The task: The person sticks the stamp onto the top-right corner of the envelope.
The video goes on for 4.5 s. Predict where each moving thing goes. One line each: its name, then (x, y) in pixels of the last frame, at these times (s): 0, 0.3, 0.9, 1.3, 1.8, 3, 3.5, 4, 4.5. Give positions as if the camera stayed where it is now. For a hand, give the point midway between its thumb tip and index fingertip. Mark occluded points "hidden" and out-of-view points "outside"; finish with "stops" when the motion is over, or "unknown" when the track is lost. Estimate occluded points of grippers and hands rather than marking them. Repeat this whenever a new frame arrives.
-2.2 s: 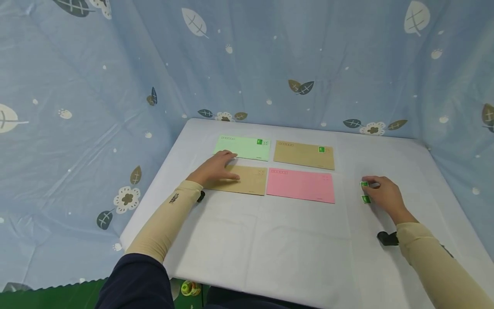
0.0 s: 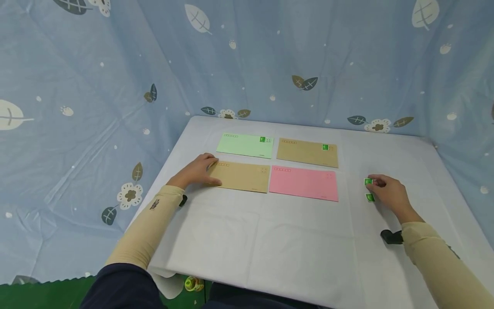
green postage stamp: (368, 181) (369, 181) (367, 180) (366, 180) (364, 178) (358, 176) (353, 176) (350, 175) (346, 174)
right hand: (370, 182) (371, 182) (371, 180) (369, 180) (367, 179) (360, 177) (356, 176) (353, 175) (349, 174)

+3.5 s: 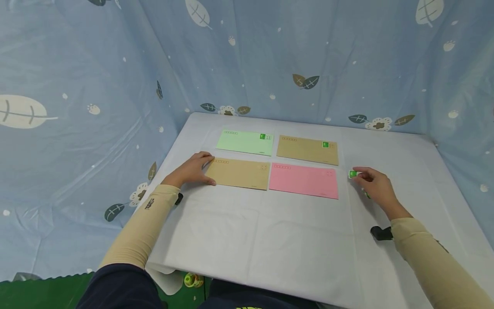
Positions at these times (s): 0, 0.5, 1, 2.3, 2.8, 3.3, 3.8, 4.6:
green postage stamp: (353, 174) (350, 173) (346, 172) (333, 171) (326, 170) (321, 170) (314, 169) (303, 168)
right hand: (356, 174) (352, 173) (349, 172) (336, 172) (328, 171) (323, 169) (315, 168) (303, 168)

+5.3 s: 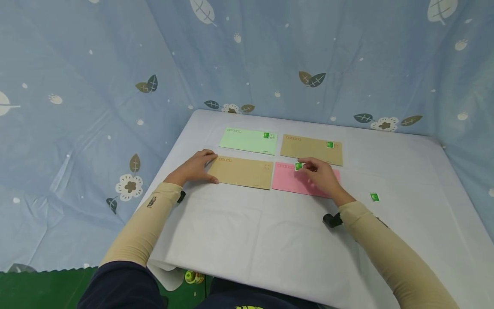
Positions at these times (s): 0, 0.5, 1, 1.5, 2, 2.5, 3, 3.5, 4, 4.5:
green postage stamp: (299, 167) (291, 165) (284, 164) (280, 163) (276, 163) (271, 162) (267, 163) (264, 163) stops
right hand: (299, 166) (291, 165) (284, 164) (279, 163) (275, 163) (270, 163) (265, 164) (263, 164) stops

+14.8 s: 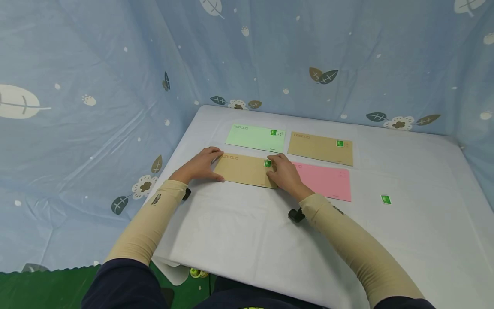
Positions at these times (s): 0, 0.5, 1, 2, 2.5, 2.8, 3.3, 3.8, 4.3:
left hand: (221, 166) (223, 163) (233, 162) (248, 161) (257, 163) (261, 163) (268, 163) (273, 165) (278, 167)
right hand: (267, 165) (269, 163) (278, 161) (292, 161) (299, 161) (302, 161) (308, 163) (317, 164) (326, 165)

